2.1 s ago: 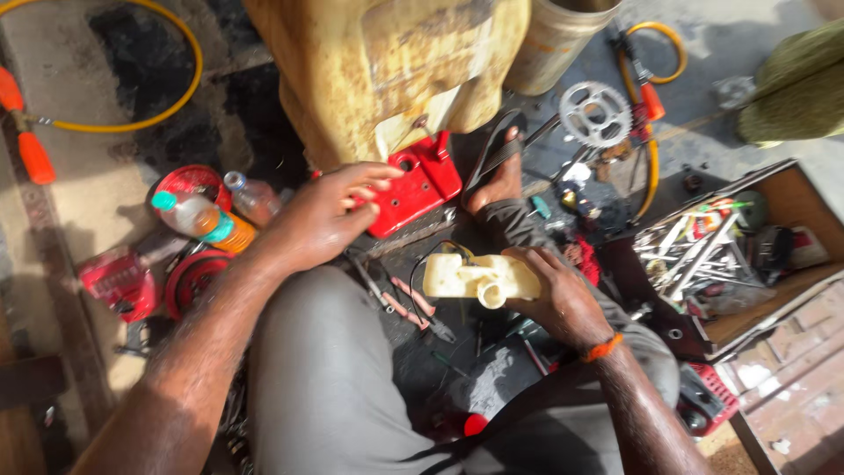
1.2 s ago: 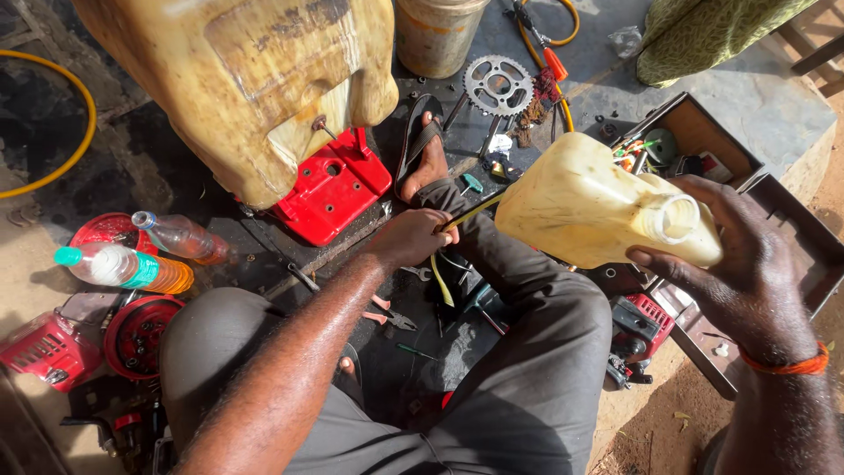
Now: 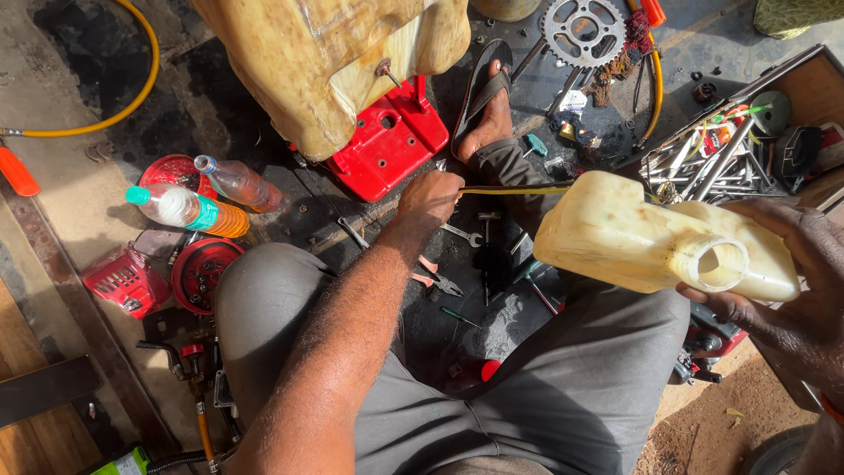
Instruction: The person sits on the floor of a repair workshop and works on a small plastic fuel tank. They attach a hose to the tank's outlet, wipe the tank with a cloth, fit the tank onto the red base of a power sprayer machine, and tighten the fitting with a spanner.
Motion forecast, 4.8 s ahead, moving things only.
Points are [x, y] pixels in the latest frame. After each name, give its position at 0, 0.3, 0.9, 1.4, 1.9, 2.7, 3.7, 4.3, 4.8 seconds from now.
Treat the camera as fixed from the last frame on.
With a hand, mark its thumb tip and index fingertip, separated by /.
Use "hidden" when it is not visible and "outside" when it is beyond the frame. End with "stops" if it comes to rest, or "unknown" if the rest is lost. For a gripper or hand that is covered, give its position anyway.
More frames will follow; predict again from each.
small cream plastic fuel tank: [659, 241] [665, 262] [635, 277] [641, 285] [630, 284] [525, 262] [515, 242] [514, 230] [498, 240]
yellow and black fuel hoses: [508, 191] [551, 195] [532, 208] [540, 205] [536, 206] [519, 145] [497, 152] [493, 148] [484, 136]
left hand: [457, 195]/[455, 194] [463, 193]/[462, 191] [460, 186]/[465, 184] [459, 187]/[462, 185] [459, 187]/[458, 186] [419, 158]/[420, 159] stops
right hand: [690, 296]/[737, 202] [700, 314]/[740, 208] [702, 344]/[709, 225] [698, 350]/[713, 233] [694, 349]/[707, 231] [554, 294]/[579, 238] [517, 281]/[545, 240] [511, 269]/[543, 231] [511, 265]/[546, 227]

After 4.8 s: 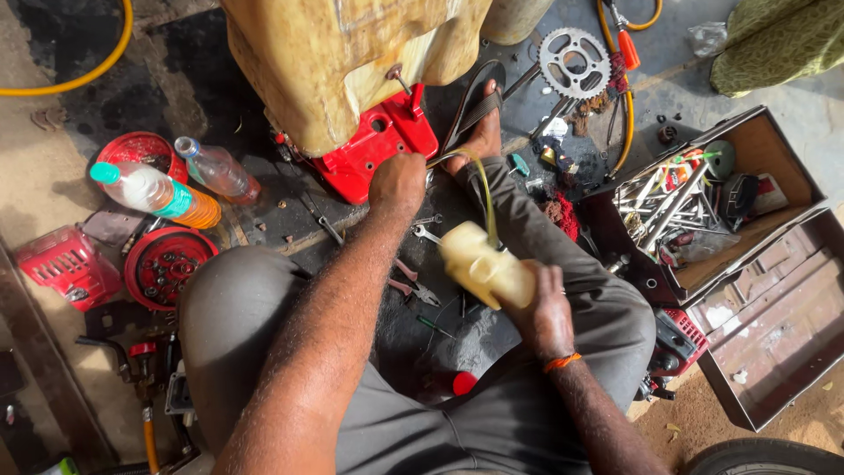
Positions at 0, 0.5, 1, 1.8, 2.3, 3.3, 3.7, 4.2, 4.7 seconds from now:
small cream plastic fuel tank: [487, 268] [480, 271] [503, 237] [509, 242] [494, 252] [506, 241] [493, 249] [490, 255] [575, 266]
yellow and black fuel hoses: [477, 164] [486, 163] [479, 168] [486, 134] [473, 131] [484, 148] [482, 146] [490, 126] [589, 102]
left hand: [413, 173]/[413, 174] [415, 171]/[416, 173] [415, 164]/[416, 166] [439, 136]/[425, 141] [430, 145]/[418, 145] [438, 145]/[425, 146] [436, 145]/[424, 144] [443, 138]/[430, 139] [556, 136]/[549, 150]
right hand: [497, 293]/[534, 259] [497, 292]/[529, 259] [499, 274]/[532, 241] [507, 279]/[544, 243] [500, 279]/[539, 257] [499, 280]/[541, 265] [491, 288]/[533, 274] [495, 289]/[542, 284] [563, 323]/[661, 312]

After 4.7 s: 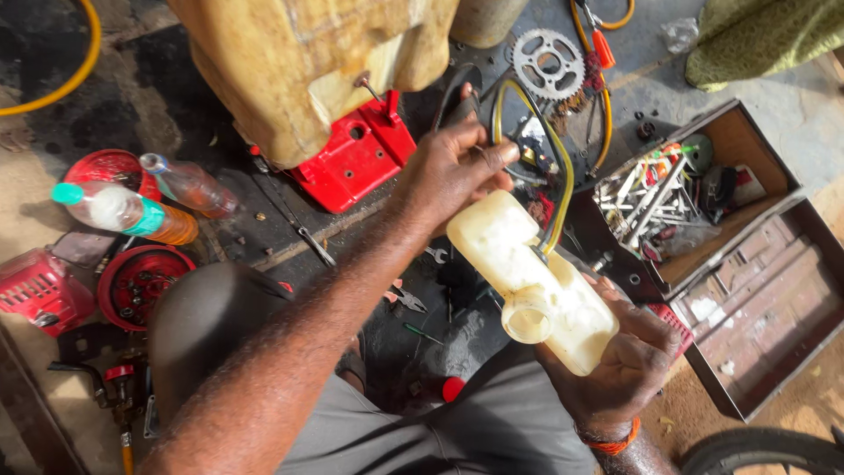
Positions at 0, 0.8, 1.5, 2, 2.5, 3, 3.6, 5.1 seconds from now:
small cream plastic fuel tank: [531, 280] [518, 273] [464, 262] [466, 261] [451, 271] [468, 255] [469, 265] [506, 248]
yellow and black fuel hoses: [538, 116] [517, 124] [466, 135] [460, 134] [454, 138] [455, 150] [472, 136] [487, 142]
left hand: [508, 151]/[505, 163] [488, 150]/[482, 163] [420, 148]/[408, 148] [411, 150]/[400, 151] [410, 151]/[398, 151] [406, 152]/[395, 149] [413, 155]/[401, 155] [424, 145]/[412, 144]
right hand: [523, 336]/[613, 323] [511, 328]/[591, 279] [463, 301]/[491, 266] [472, 291]/[507, 262] [465, 296]/[495, 263] [462, 296]/[493, 266] [480, 291]/[516, 267] [498, 289]/[538, 261]

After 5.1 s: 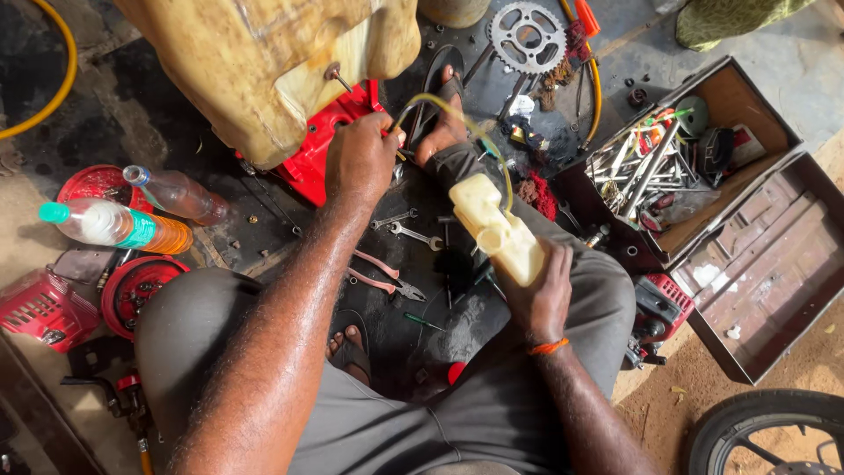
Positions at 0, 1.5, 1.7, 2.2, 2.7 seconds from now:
small cream plastic fuel tank: [496, 230] [699, 329] [707, 367] outside outside
yellow and black fuel hoses: [467, 123] [711, 219] [805, 246] outside outside
left hand: [403, 131]/[391, 132] [717, 238]/[695, 249] [784, 282]/[760, 290] outside outside
right hand: [490, 271]/[528, 240] [775, 350]/[694, 324] [723, 359]/[675, 336] outside outside

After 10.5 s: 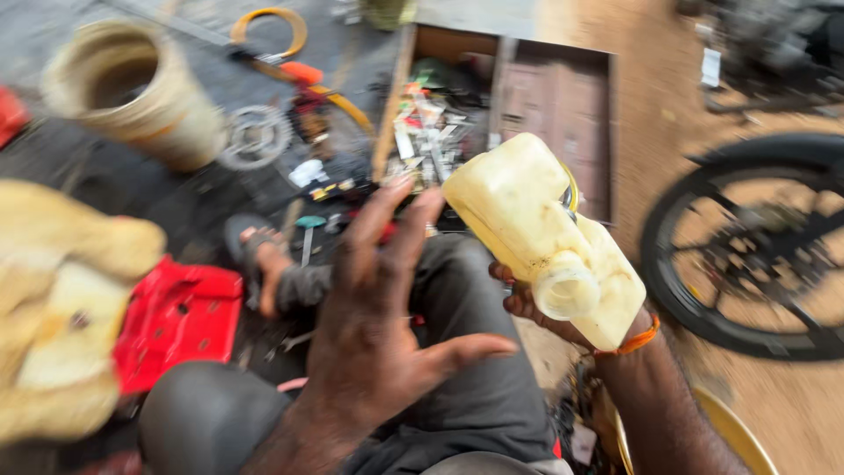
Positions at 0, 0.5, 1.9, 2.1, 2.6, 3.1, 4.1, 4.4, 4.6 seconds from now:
small cream plastic fuel tank: [547, 237] [300, 323] [274, 398] [251, 399] [121, 425] [121, 368] [162, 345] [189, 336] [183, 340]
yellow and black fuel hoses: [570, 185] [277, 269] hidden hidden hidden hidden hidden hidden hidden
dark wiping cloth: hidden [357, 330] [357, 330] [357, 330] [357, 330] [341, 324] [173, 393] [170, 360] [207, 374]
left hand: [502, 344]/[417, 195] [297, 399]/[88, 341] outside/[142, 413] [207, 444]/[182, 401] [80, 441]/[104, 419] [47, 389]/[98, 359] [106, 359]/[146, 340] [131, 351]/[168, 340] [129, 350]/[146, 336]
right hand: [567, 224]/[516, 218] [330, 323]/[308, 303] [313, 366]/[302, 381] [298, 347]/[310, 384] [323, 211]/[334, 206] [342, 355]/[320, 323] [176, 399]/[121, 395] [185, 380]/[131, 362] [220, 393]/[182, 380]

